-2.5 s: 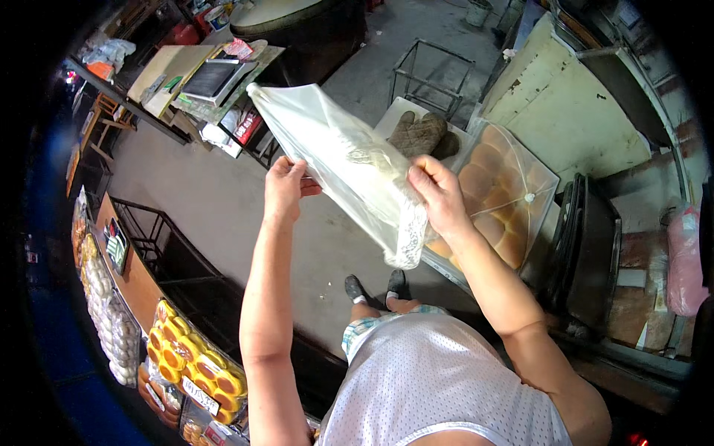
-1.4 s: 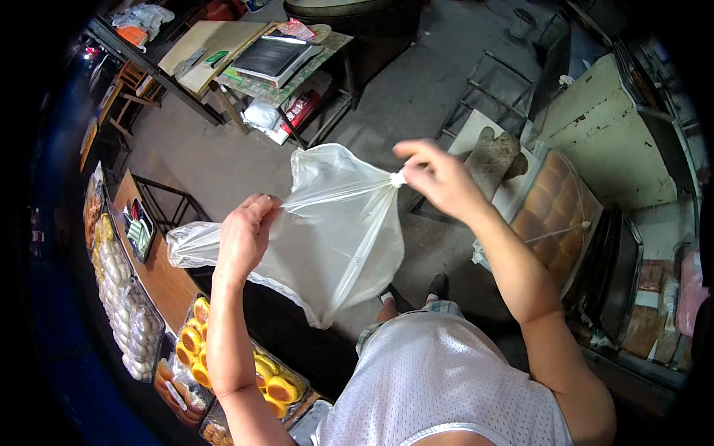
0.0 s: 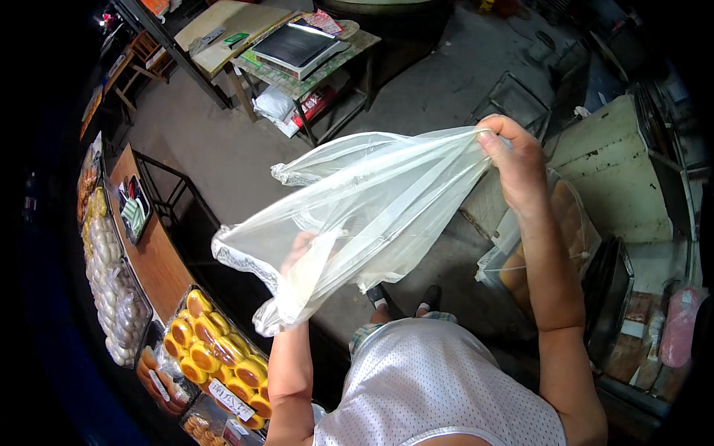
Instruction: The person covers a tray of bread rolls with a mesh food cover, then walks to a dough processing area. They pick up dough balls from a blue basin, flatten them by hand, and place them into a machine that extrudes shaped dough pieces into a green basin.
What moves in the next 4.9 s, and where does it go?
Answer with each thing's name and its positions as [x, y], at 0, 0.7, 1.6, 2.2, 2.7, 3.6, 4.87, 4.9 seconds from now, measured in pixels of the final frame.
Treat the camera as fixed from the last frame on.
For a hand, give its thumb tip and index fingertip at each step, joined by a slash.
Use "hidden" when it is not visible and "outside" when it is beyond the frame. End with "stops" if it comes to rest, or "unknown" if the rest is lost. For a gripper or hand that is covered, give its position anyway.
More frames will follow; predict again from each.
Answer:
white mesh food cover with lace trim: [351, 212] [216, 226] [209, 229] [290, 210] [322, 240] [266, 222] [349, 236] [353, 237]
left hand: [323, 243]/[321, 225] [317, 173]/[317, 170] [337, 172]/[335, 166] [316, 293]/[321, 287] [278, 184]/[261, 163] [172, 166]/[174, 183] [335, 220]/[342, 229] [342, 225]/[349, 235]
right hand: [483, 136]/[475, 135] [393, 155]/[386, 142] [361, 171]/[362, 158] [357, 180]/[364, 173] [335, 229]/[334, 226] [318, 255]/[313, 254] [351, 237]/[327, 195] [350, 239]/[324, 199]

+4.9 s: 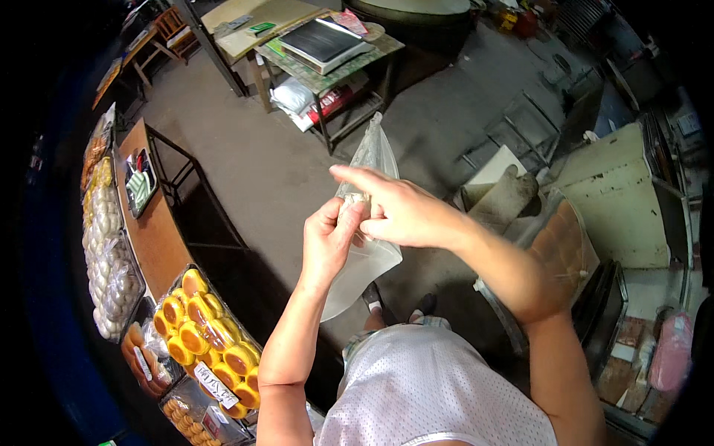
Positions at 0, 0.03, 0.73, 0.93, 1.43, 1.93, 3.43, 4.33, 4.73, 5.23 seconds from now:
white mesh food cover with lace trim: [366, 223] [369, 225] [385, 205] [368, 202] [356, 224] [377, 239] [405, 239] [390, 244] [385, 252] [402, 254]
left hand: [353, 206]/[359, 217] [360, 212]/[365, 223] [376, 256]/[391, 255] [393, 263]/[405, 256] [411, 286]/[418, 284] [410, 297]/[410, 294] [417, 305]/[414, 301] [432, 290]/[434, 285] [431, 294]/[443, 287] [418, 295]/[428, 292]
right hand: [368, 224]/[350, 180] [367, 226]/[346, 183] [394, 261]/[385, 255] [401, 265]/[394, 257] [415, 288]/[430, 280] [434, 298]/[426, 294] [442, 304]/[465, 298] [447, 274]/[462, 262] [441, 275]/[448, 264] [418, 264]/[420, 266]

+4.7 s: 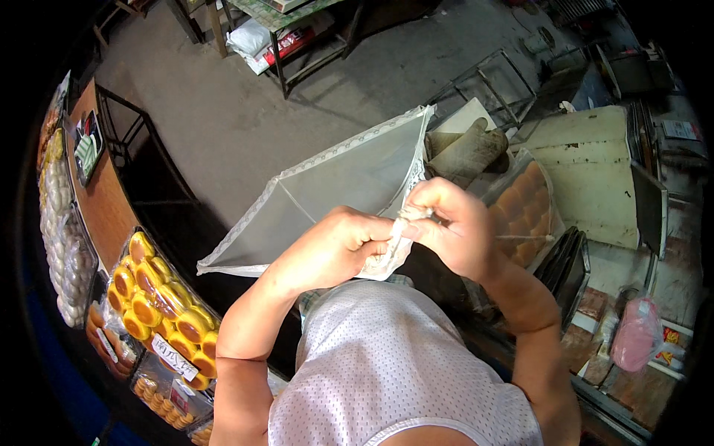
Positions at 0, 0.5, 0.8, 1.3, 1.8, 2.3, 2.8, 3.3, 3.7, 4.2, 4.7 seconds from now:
white mesh food cover with lace trim: [335, 198] [355, 201] [356, 215] [370, 208] [335, 183] [259, 128] [253, 145] [303, 146] [343, 144] [322, 106] [254, 79]
pair of brown quilted oven mitts: [469, 154] [469, 154] [469, 154] [469, 154] [469, 154] [469, 154] [469, 154] [469, 154] [469, 154] [460, 161] [473, 169]
left hand: [390, 251]/[405, 242] [374, 250]/[386, 247] [364, 236]/[377, 232] [329, 205]/[348, 203] [260, 148]/[275, 139] [88, 139]/[107, 112] [85, 215]/[68, 220] [286, 176]/[287, 144] [300, 155]/[299, 145] [259, 131]/[246, 124] [213, 118]/[197, 112]
right hand: [403, 228]/[412, 215] [375, 214]/[377, 216] [363, 205]/[368, 208] [332, 176]/[335, 175] [340, 111]/[340, 81] [348, 180]/[347, 166] [333, 148]/[336, 143] [298, 149]/[297, 137] [306, 158]/[308, 139] [458, 169]/[467, 186] [483, 164]/[478, 170]

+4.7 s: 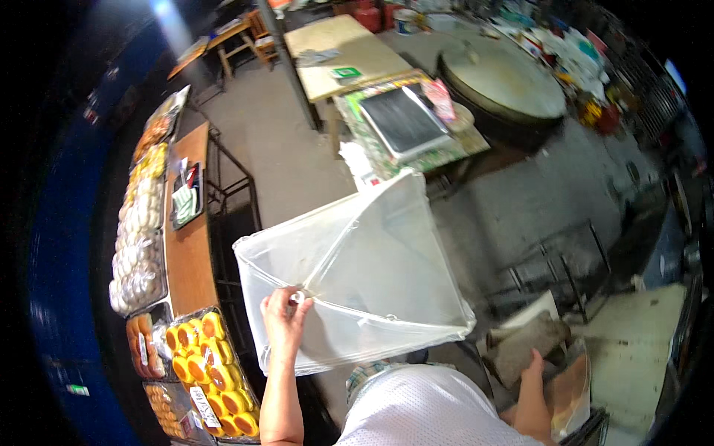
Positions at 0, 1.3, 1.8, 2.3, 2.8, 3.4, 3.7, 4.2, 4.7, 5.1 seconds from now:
white mesh food cover with lace trim: [351, 277] [174, 113] [168, 89] [172, 75] [181, 53] [179, 61] [176, 69] [173, 71] [166, 60] [159, 64]
pair of brown quilted oven mitts: [527, 348] [257, 71] [238, 52] [236, 43] [233, 33] [220, 34] [217, 33] [227, 29] stops
left hand: [311, 303]/[298, 292] [138, 141]/[133, 138] [145, 101]/[142, 100] [154, 86]/[152, 86] [164, 65]/[162, 65] [164, 70]/[162, 72] [162, 77]/[160, 80] [161, 73]/[159, 77] [163, 64]/[163, 65] [160, 66]/[161, 67]
right hand: [536, 347]/[532, 348] [275, 76]/[281, 73] [250, 56]/[255, 52] [247, 44]/[251, 42] [243, 35]/[246, 33] [227, 35]/[230, 34] [223, 33]/[228, 34] [234, 29]/[237, 31] [226, 38]/[225, 40] [182, 58]/[182, 62]

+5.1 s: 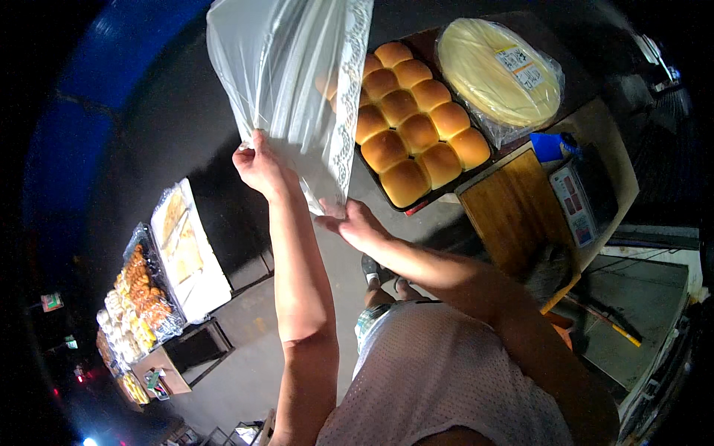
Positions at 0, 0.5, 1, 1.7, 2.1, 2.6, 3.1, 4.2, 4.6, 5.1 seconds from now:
white mesh food cover with lace trim: [296, 89] [272, 155] [296, 209] [305, 257] [274, 258] [287, 276] [289, 275] [283, 273] [283, 269] [285, 257]
left hand: [256, 131]/[253, 141] [221, 172]/[224, 186] [243, 235]/[248, 242] [299, 294]/[307, 295] [312, 307]/[323, 296] [328, 307]/[331, 307] [300, 269]/[303, 281] [249, 227]/[259, 235] [264, 263]/[275, 269] [296, 284]/[301, 281]
right hand: [318, 221]/[326, 206] [361, 200]/[358, 205] [362, 197]/[373, 198] [325, 250]/[328, 244] [295, 327]/[284, 320] [330, 339]/[331, 331] [335, 289]/[338, 279] [294, 263]/[293, 240] [312, 267]/[305, 264] [318, 275]/[313, 272]

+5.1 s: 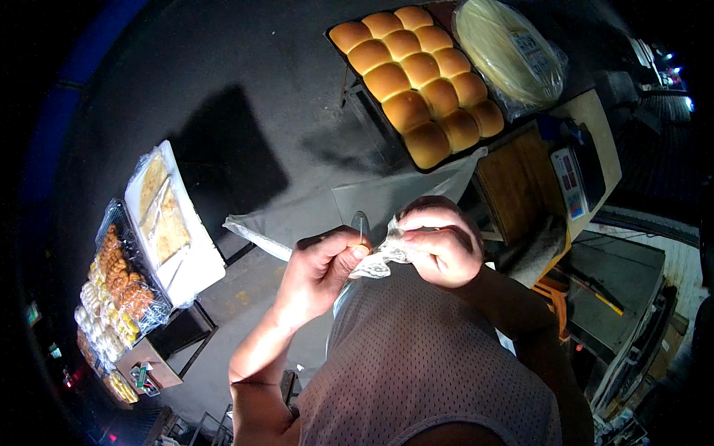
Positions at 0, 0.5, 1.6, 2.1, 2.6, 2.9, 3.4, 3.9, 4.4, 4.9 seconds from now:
white mesh food cover with lace trim: [351, 221] [352, 212] [383, 214] [387, 226] [384, 217] [383, 209] [348, 150] [217, 64] [167, 45] [275, 58]
left hand: [365, 252]/[365, 249] [388, 258]/[387, 258] [382, 257]/[391, 246] [385, 229]/[395, 222] [365, 197]/[352, 161] [354, 163]/[344, 133] [167, 40]/[193, 37] unknown
right hand: [397, 240]/[405, 237] [416, 237]/[412, 229] [404, 197]/[391, 189] [400, 194]/[395, 173] [385, 181]/[381, 175] [335, 142]/[337, 143] [415, 252]/[414, 245] [328, 214]/[343, 179] [290, 110]/[299, 90] [404, 43]/[427, 19]

